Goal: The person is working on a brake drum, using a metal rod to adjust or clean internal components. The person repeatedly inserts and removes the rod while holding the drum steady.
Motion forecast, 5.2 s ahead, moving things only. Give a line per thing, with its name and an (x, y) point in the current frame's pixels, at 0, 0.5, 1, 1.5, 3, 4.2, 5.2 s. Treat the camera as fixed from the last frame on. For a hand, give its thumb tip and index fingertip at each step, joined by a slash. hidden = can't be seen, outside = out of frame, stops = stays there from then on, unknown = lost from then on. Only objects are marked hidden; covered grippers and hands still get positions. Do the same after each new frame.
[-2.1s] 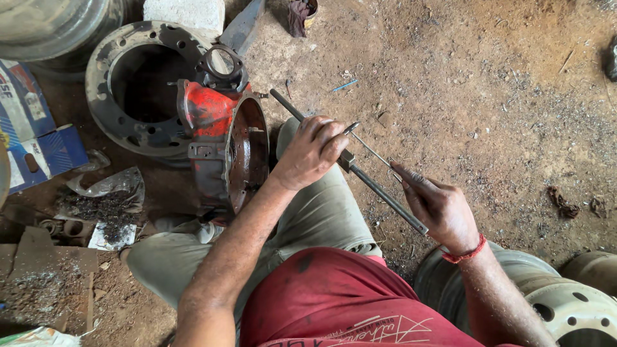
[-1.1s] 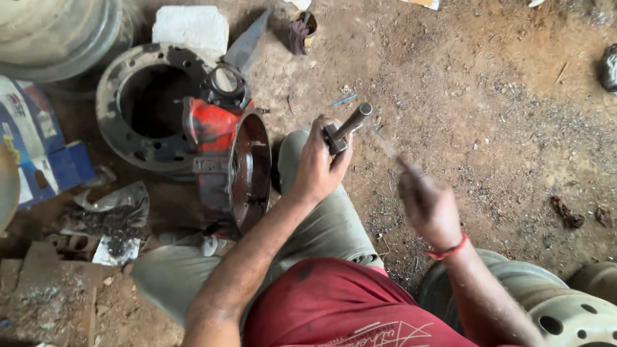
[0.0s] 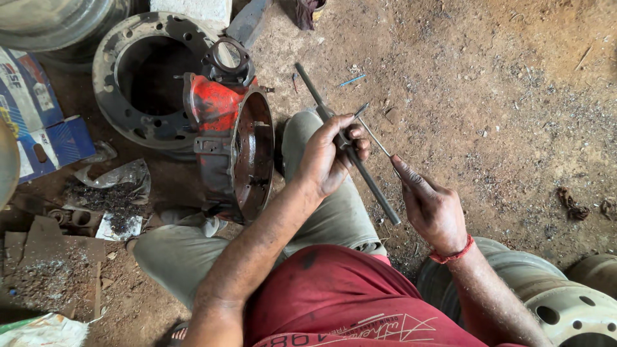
T-handle tap wrench: (342, 141) (344, 141) (345, 152) (343, 156) (361, 148) (343, 142) (355, 150)
thin metal blade: (377, 141) (379, 141) (400, 126) (416, 111) (407, 153) (444, 101) (387, 143)
left hand: (346, 116)/(350, 122) (346, 118)/(353, 121) (348, 124)/(351, 133) (348, 129)/(346, 138) (358, 137)/(362, 134) (358, 156)/(351, 133) (348, 158)/(358, 138)
right hand: (406, 188)/(398, 158) (409, 186)/(401, 158) (424, 171)/(419, 145) (425, 154)/(425, 132) (385, 179)/(379, 167) (464, 151)/(454, 123) (423, 171)/(413, 142)

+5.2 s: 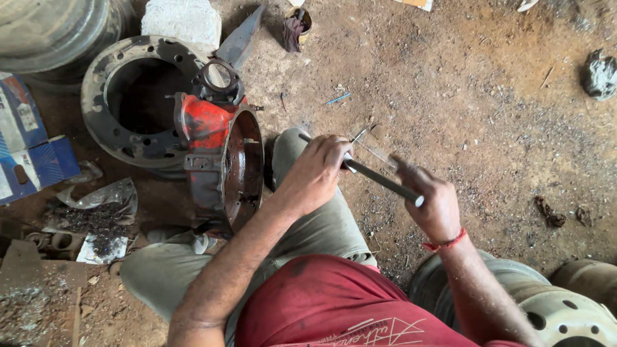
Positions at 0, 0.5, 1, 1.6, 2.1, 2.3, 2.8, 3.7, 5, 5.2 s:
T-handle tap wrench: (345, 162) (344, 166) (339, 158) (339, 162) (340, 163) (339, 163) (340, 164) (190, 265) (202, 232) (201, 230)
thin metal blade: (377, 155) (411, 125) (383, 153) (371, 158) (373, 157) (371, 160) (400, 131) hidden hidden hidden
red and black metal drum housing: (218, 161) (218, 161) (218, 161) (218, 161) (218, 161) (218, 161) (218, 161) (218, 161) (245, 160) (250, 159)
left hand: (339, 169)/(348, 150) (340, 168)/(347, 149) (348, 174)/(342, 149) (335, 165)/(344, 147) (334, 166)/(344, 146) (332, 164)/(343, 146) (334, 169)/(343, 149) (211, 263)/(199, 259) (203, 228)/(206, 223) (199, 228)/(204, 220)
right hand: (411, 183)/(401, 155) (424, 161)/(419, 149) (410, 170)/(406, 156) (404, 192)/(396, 168) (409, 191)/(400, 167) (408, 191)/(398, 168) (427, 164)/(423, 144) (279, 133)/(277, 133) (264, 103)/(263, 94) (266, 102)/(260, 92)

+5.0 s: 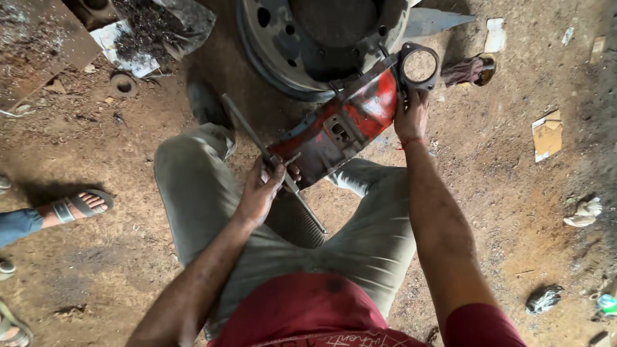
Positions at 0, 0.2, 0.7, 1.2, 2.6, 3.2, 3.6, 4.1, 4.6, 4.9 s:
T-handle tap wrench: (276, 167) (279, 165) (279, 165) (283, 166) (346, 111) (347, 111) (346, 112) (345, 113) (348, 116) (327, 108)
red and black metal drum housing: (342, 125) (344, 126) (341, 125) (356, 145) stops
left hand: (283, 166)/(284, 161) (281, 164)/(285, 157) (285, 163)/(287, 158) (289, 166)/(290, 161) (349, 124)/(336, 111) (350, 125)/(335, 108) (349, 127)/(334, 109) (348, 128)/(332, 110) (349, 129)/(336, 114) (336, 122)/(324, 106)
right hand: (400, 93)/(406, 84) (402, 94)/(405, 80) (396, 95)/(404, 81) (372, 162)/(388, 145) (383, 140)/(375, 119) (376, 139)/(366, 124) (379, 133)/(368, 117) (381, 129)/(374, 120) (424, 151)/(425, 147) (493, 224)/(519, 217)

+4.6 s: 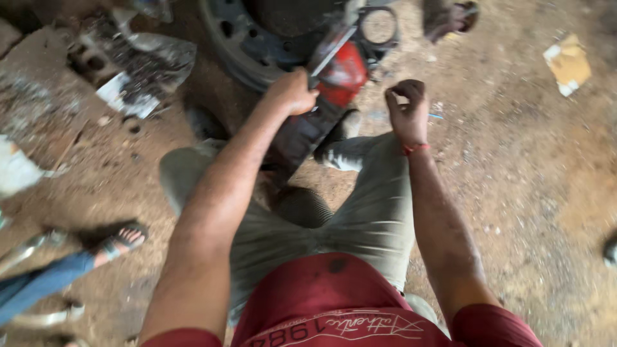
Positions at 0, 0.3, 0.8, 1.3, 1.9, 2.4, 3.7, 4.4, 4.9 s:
T-handle tap wrench: (311, 81) (288, 78) (294, 73) (305, 70) (307, 80) (293, 78) (296, 79) (301, 82) (294, 83)
left hand: (315, 93)/(300, 82) (300, 89)/(287, 77) (299, 88)/(286, 74) (309, 83)/(295, 71) (303, 100)/(312, 67) (304, 71)/(289, 66) (302, 73)/(290, 72) (285, 86)/(313, 69) (302, 78)/(278, 74)
right hand: (397, 98)/(396, 93) (488, 158)/(517, 145) (509, 147)/(502, 139) (410, 136)/(422, 113) (336, 98)/(335, 93) (313, 117)/(314, 113) (315, 124)/(317, 112) (334, 95)/(334, 76) (309, 123)/(311, 114)

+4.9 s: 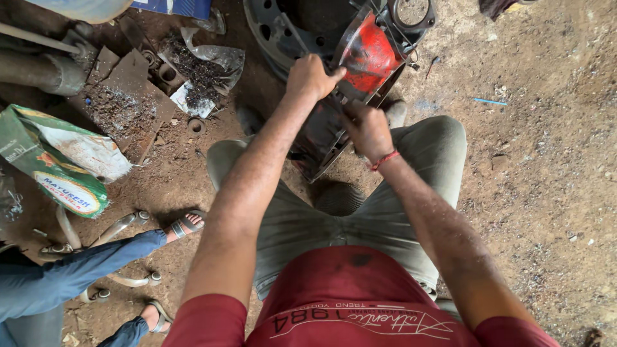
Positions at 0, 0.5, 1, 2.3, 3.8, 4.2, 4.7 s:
T-handle tap wrench: (328, 79) (331, 75) (331, 71) (341, 65) (348, 76) stops
left hand: (336, 75)/(314, 71) (319, 78)/(342, 60) (332, 66)/(311, 57) (332, 56)/(336, 60) (336, 61)/(341, 62) (340, 63)/(346, 55) (367, 106)/(370, 102)
right hand: (338, 117)/(341, 109) (362, 86)/(367, 62) (347, 108)/(345, 105) (352, 79)/(356, 74) (333, 79)/(349, 65) (337, 78)/(356, 80) (341, 74)/(359, 77)

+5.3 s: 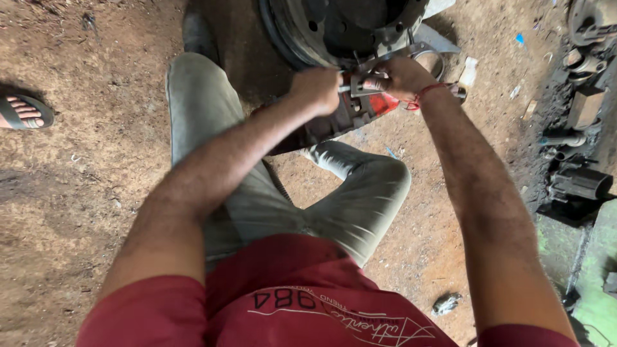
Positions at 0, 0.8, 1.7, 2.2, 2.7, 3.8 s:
T-handle tap wrench: (362, 85) (369, 73) (364, 82) (372, 74) (367, 80) (371, 69)
left hand: (329, 97)/(332, 94) (367, 101)/(362, 80) (328, 80)/(342, 74) (361, 65)/(351, 51) (358, 125)/(364, 122) (378, 108)/(370, 86)
right hand: (367, 86)/(366, 72) (373, 68)/(367, 86) (370, 89)/(370, 77) (371, 77)/(366, 88) (369, 88)/(367, 41) (375, 58)/(369, 85)

